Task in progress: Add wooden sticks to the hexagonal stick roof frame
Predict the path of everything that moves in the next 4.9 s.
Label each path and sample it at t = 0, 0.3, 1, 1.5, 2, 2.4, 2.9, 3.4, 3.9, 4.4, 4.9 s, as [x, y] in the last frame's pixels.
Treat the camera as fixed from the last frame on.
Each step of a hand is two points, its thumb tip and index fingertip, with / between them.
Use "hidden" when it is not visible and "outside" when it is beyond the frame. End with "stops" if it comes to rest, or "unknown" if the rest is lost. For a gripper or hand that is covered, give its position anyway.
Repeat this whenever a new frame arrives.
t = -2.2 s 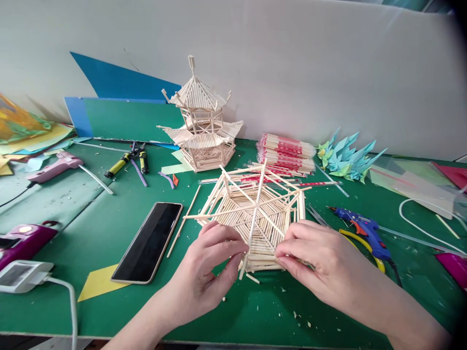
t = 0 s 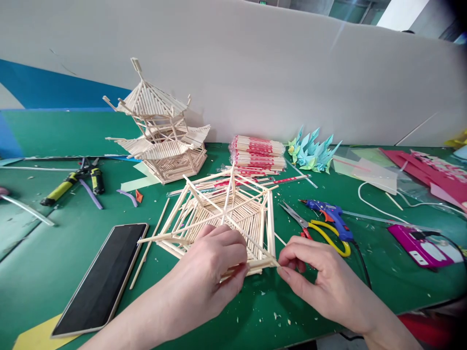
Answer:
left hand: [242, 263]/[243, 283] [239, 267]/[240, 283] [235, 265]/[241, 279] [239, 268]/[237, 283] [237, 266]/[238, 281] [236, 267]/[236, 282] [235, 266]/[237, 282] [233, 268]/[236, 283] [236, 270]/[235, 282] stops
right hand: [282, 269]/[287, 280] [282, 268]/[288, 279] [281, 267]/[288, 280] [280, 266]/[288, 279] [275, 263]/[285, 278] [277, 264]/[286, 279] [279, 265]/[287, 278] [278, 266]/[287, 279] [270, 263]/[282, 277] [269, 263]/[282, 277] [278, 256]/[282, 267]

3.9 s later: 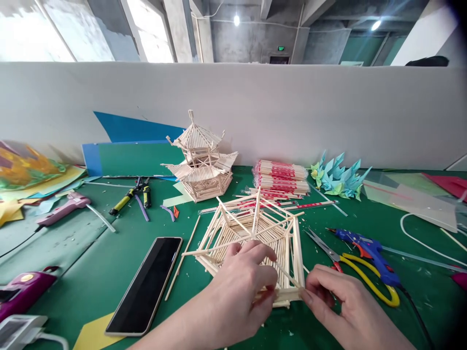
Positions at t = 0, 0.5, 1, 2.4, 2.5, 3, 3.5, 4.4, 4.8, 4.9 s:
left hand: [269, 292]/[269, 303] [270, 292]/[269, 304] [271, 294]/[271, 300] [275, 293]/[269, 307] [274, 293]/[270, 306] [274, 290]/[269, 303] [273, 287]/[269, 304] [224, 296]/[238, 292] [238, 315]/[245, 293] [240, 319]/[246, 296]
right hand: [301, 292]/[315, 311] [300, 291]/[315, 311] [311, 284]/[315, 297] [300, 287]/[294, 288] [297, 285]/[294, 293] [303, 276]/[296, 279] [305, 275]/[299, 281] [291, 290]/[284, 291] [267, 292]/[265, 302] [266, 289]/[264, 302]

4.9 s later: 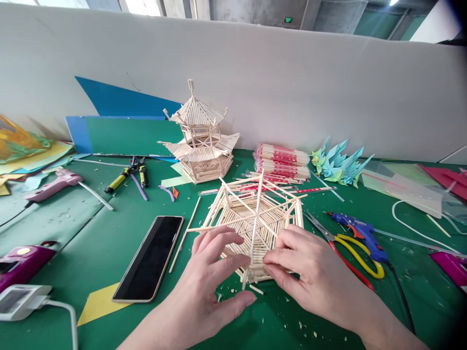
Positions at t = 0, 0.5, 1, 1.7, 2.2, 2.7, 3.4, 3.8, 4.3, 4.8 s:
left hand: [246, 287]/[252, 268] [244, 284]/[252, 270] [249, 283]/[252, 271] [253, 265]/[253, 279] [254, 266]/[252, 281] [255, 265]/[256, 276] [255, 264]/[253, 277] [256, 263]/[258, 270] [259, 264]/[256, 277] [259, 265]/[253, 280]
right hand: [271, 262]/[269, 273] [271, 262]/[271, 276] [271, 261]/[271, 275] [266, 261]/[272, 278] [265, 261]/[271, 278] [289, 259]/[284, 272] [289, 260]/[289, 275] [301, 254]/[293, 261] [295, 260]/[289, 269] [293, 261]/[298, 277]

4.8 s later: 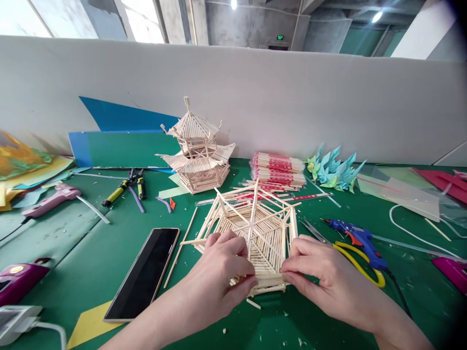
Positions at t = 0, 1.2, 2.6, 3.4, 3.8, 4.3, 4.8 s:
right hand: [287, 272]/[292, 290] [286, 272]/[295, 291] [292, 273]/[285, 280] [288, 273]/[287, 285] [287, 274]/[284, 287] [286, 273]/[288, 289] [285, 272]/[289, 289]

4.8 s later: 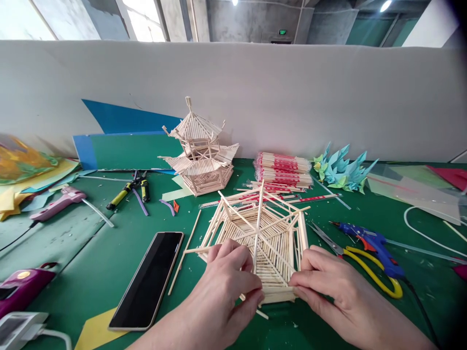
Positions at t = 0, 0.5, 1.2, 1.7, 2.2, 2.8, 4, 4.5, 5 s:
left hand: [260, 291]/[257, 311] [260, 288]/[258, 309] [214, 300]/[230, 281] [201, 286]/[195, 264] [199, 262]/[196, 241] [202, 282]/[198, 258] unknown
right hand: [297, 285]/[301, 303] [298, 286]/[302, 305] [334, 275]/[327, 254] [323, 266]/[316, 238] [316, 258]/[308, 234] [316, 246]/[306, 225] [319, 204]/[296, 206] [362, 247]/[358, 237] [306, 258]/[307, 252]

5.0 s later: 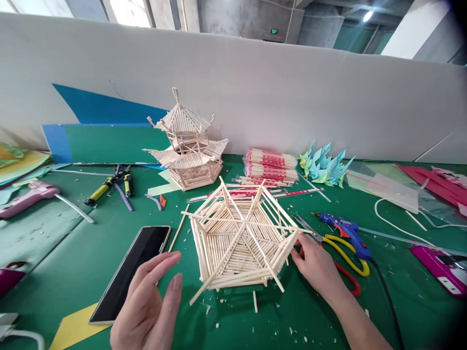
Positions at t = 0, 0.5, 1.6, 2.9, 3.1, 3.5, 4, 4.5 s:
thin wooden chopstick: hidden hidden [207, 197] [216, 192] [214, 193] [207, 198] [186, 195] [173, 207]
left hand: [183, 275]/[185, 260] [175, 279]/[182, 272] [190, 210]/[187, 202] [214, 209]/[213, 203] [214, 207]/[212, 204] [210, 205]/[210, 203] [194, 192]/[194, 191] [177, 194]/[173, 205]
right hand: [289, 246]/[290, 241] [293, 244]/[295, 240] [298, 251]/[298, 247] [306, 250]/[306, 245] [306, 251]/[306, 246] [304, 252]/[305, 246] [307, 250]/[306, 245] [309, 250]/[306, 246]

